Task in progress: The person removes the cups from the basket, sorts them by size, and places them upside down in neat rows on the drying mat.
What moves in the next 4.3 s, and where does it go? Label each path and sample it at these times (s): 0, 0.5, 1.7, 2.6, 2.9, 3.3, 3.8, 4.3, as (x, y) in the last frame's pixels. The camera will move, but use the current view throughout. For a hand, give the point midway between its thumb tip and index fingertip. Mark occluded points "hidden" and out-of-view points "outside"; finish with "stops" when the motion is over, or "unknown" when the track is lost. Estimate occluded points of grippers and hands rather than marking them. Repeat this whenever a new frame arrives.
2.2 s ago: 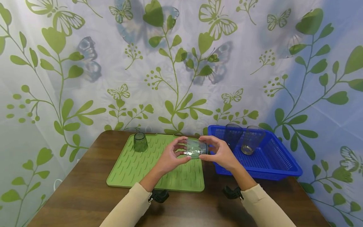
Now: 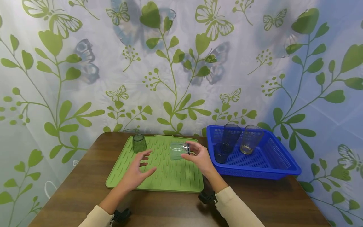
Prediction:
small pale blue glass: (179, 151) (177, 150) (173, 143) (169, 141) (167, 142) (166, 144) (163, 147) (161, 146)
left hand: (156, 160) (141, 164) (120, 176) stops
right hand: (186, 149) (184, 146) (179, 140) (173, 137) (171, 137) (169, 139) (165, 142) (164, 141)

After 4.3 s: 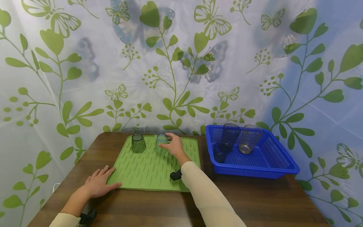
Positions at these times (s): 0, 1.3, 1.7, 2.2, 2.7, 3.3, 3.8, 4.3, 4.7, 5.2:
right hand: (164, 139) (162, 141) (162, 141) (167, 143) (172, 145) (177, 151) (188, 151) (205, 149) (217, 149) (226, 147)

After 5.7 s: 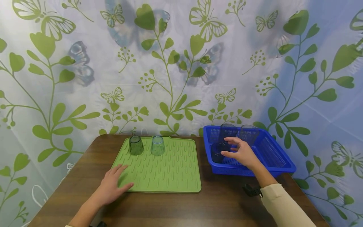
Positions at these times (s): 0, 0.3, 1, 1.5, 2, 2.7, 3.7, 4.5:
small smoky grey glass: (217, 153) (217, 153) (217, 153) (217, 153) (218, 151) (219, 149) (213, 144) (196, 148)
left hand: (133, 175) (141, 174) (157, 181) (162, 182) (167, 179) (170, 167) (176, 159) (180, 153)
right hand: (225, 146) (225, 146) (222, 148) (222, 150) (221, 151) (223, 147) (216, 143) (201, 148)

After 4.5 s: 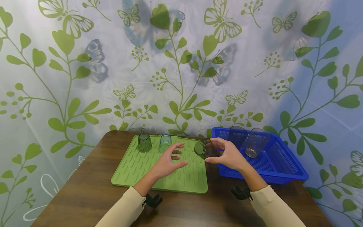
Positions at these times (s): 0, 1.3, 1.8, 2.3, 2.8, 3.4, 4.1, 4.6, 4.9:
small smoky grey glass: (205, 149) (192, 151) (189, 150) (193, 156) (192, 157) (189, 149) (191, 144) stops
left hand: (189, 153) (191, 149) (186, 148) (188, 156) (188, 156) (174, 157) (147, 165) (133, 172) (128, 176)
right hand: (210, 149) (192, 152) (195, 148) (198, 155) (196, 156) (194, 148) (196, 142) stops

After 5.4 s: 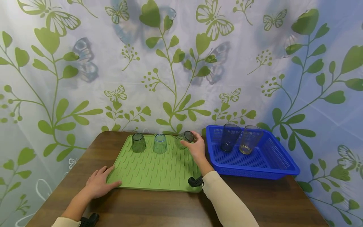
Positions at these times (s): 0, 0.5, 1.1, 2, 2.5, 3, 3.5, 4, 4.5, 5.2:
right hand: (188, 136) (188, 136) (187, 138) (185, 141) (185, 141) (185, 142) (187, 143) (188, 143) (186, 146) (200, 148)

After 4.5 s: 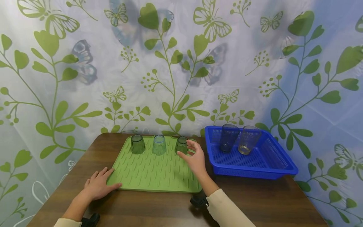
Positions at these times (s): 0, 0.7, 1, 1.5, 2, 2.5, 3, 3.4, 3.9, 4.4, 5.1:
right hand: (185, 146) (199, 149) (211, 146) (230, 141) (245, 137) (252, 131) (257, 128) (260, 129) (259, 131) (258, 133) (255, 135)

